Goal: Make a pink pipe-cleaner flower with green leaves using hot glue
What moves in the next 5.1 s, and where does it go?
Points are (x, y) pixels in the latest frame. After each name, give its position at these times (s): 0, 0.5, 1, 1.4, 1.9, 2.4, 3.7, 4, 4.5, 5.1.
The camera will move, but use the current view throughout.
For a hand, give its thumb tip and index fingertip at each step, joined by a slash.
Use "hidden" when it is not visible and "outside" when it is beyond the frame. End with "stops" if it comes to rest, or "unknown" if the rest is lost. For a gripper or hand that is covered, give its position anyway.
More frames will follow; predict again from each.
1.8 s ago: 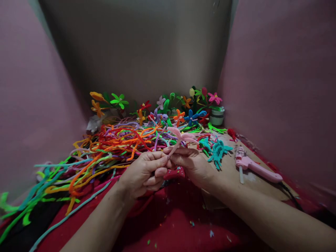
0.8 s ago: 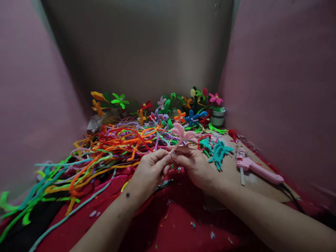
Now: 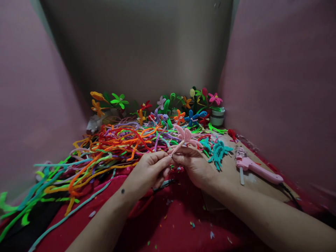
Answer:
left hand: (173, 158)/(172, 168) (169, 159)/(173, 163) (172, 160)/(173, 169) (166, 162)/(173, 162) (170, 157)/(168, 166) (172, 159)/(171, 167) (170, 159)/(173, 169) (172, 157)/(174, 168) (167, 161)/(172, 163) (175, 161)/(176, 167)
right hand: (173, 158)/(172, 154) (171, 156)/(168, 153) (172, 158)/(170, 154) (171, 156)/(169, 155) (171, 157)/(166, 149) (172, 156)/(171, 153) (172, 159)/(167, 155) (172, 157)/(168, 155) (172, 155)/(168, 156) (174, 157)/(171, 153)

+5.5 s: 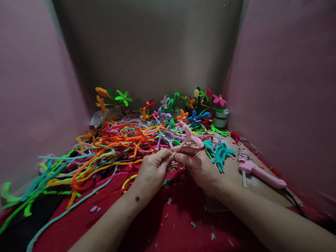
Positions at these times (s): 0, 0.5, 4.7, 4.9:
pink pipe-cleaner flower: (190, 137) (188, 137) (196, 141) (197, 139)
left hand: (174, 157)/(175, 165) (177, 159)/(178, 168) (208, 134)/(202, 124) (196, 140)/(189, 139)
right hand: (176, 157)/(172, 153) (177, 157)/(176, 153) (198, 143)/(194, 149) (198, 143)/(195, 148)

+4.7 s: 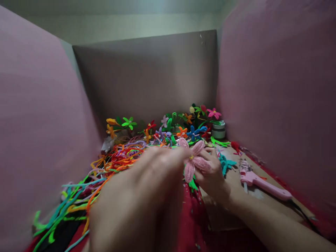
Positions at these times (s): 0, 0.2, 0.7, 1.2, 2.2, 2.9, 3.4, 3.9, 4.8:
pink pipe-cleaner flower: (192, 159) (192, 157) (195, 156) (193, 154) (191, 160) (194, 153) (199, 143) (197, 149) (189, 145)
left hand: (179, 165)/(180, 154) (182, 164)/(179, 162) (185, 164)/(185, 166) (185, 160)/(186, 154) (187, 166)/(195, 145) (189, 166)/(187, 130) (191, 172)/(186, 165) (185, 169)/(187, 173) (183, 170)/(185, 174)
right hand: (193, 161)/(190, 167) (194, 161)/(191, 166) (195, 162)/(191, 169) (193, 160)/(190, 166) (191, 164)/(189, 169) (189, 165)/(188, 173) (188, 159)/(194, 165) (185, 163)/(187, 166) (185, 167)/(183, 165)

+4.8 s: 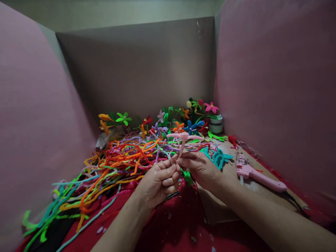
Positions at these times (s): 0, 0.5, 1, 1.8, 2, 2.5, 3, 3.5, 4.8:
pink pipe-cleaner flower: (184, 139) (189, 144) (190, 144) (186, 141) (187, 142) (188, 144) (185, 143) (183, 145) (180, 142)
left hand: (177, 166)/(179, 170) (174, 169)/(178, 164) (174, 170)/(181, 162) (177, 162)/(176, 167) (177, 163)/(179, 165) (176, 167)/(180, 166) (177, 164)/(178, 168) (175, 165)/(175, 172) (178, 166)/(177, 168)

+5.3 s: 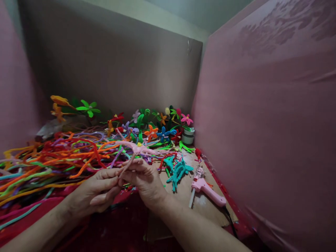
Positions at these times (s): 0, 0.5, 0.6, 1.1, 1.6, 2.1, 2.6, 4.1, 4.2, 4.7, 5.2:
pink pipe-cleaner flower: (137, 150) (142, 154) (143, 152) (143, 151) (146, 152) (141, 151) (141, 150) (147, 152) (148, 152) (149, 155) (147, 162)
left hand: (121, 179)/(122, 185) (129, 177)/(129, 180) (130, 177)/(128, 184) (124, 177)/(125, 183) (127, 182)/(132, 183) (128, 175)/(126, 186) (125, 176)/(125, 188) (130, 180)/(133, 179) (129, 180)/(133, 176) (123, 178)/(126, 185) (126, 176)/(125, 185)
right hand: (122, 174)/(121, 175) (127, 170)/(123, 170) (128, 170)/(122, 169) (125, 176)/(119, 170) (129, 173)/(128, 172) (127, 175)/(124, 168) (128, 172)/(126, 169) (130, 172)/(126, 169) (130, 171)/(126, 170) (125, 174)/(121, 171) (124, 177)/(119, 179)

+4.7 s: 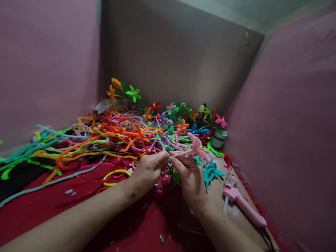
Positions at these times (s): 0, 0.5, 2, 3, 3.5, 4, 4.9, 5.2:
pink pipe-cleaner flower: (195, 148) (196, 154) (195, 146) (196, 145) (192, 142) (193, 137) (194, 141) (193, 144)
left hand: (168, 162)/(169, 169) (176, 161)/(173, 169) (171, 163)/(172, 167) (171, 165)/(174, 161) (172, 160)/(170, 165) (173, 157)/(172, 161) (177, 164)/(175, 164) (172, 164)/(173, 165)
right hand: (172, 159)/(168, 155) (177, 162)/(176, 162) (178, 156)/(176, 157) (177, 155)/(173, 154) (173, 160)/(168, 159) (174, 160)/(170, 150) (180, 155)/(175, 156) (177, 156)/(172, 156)

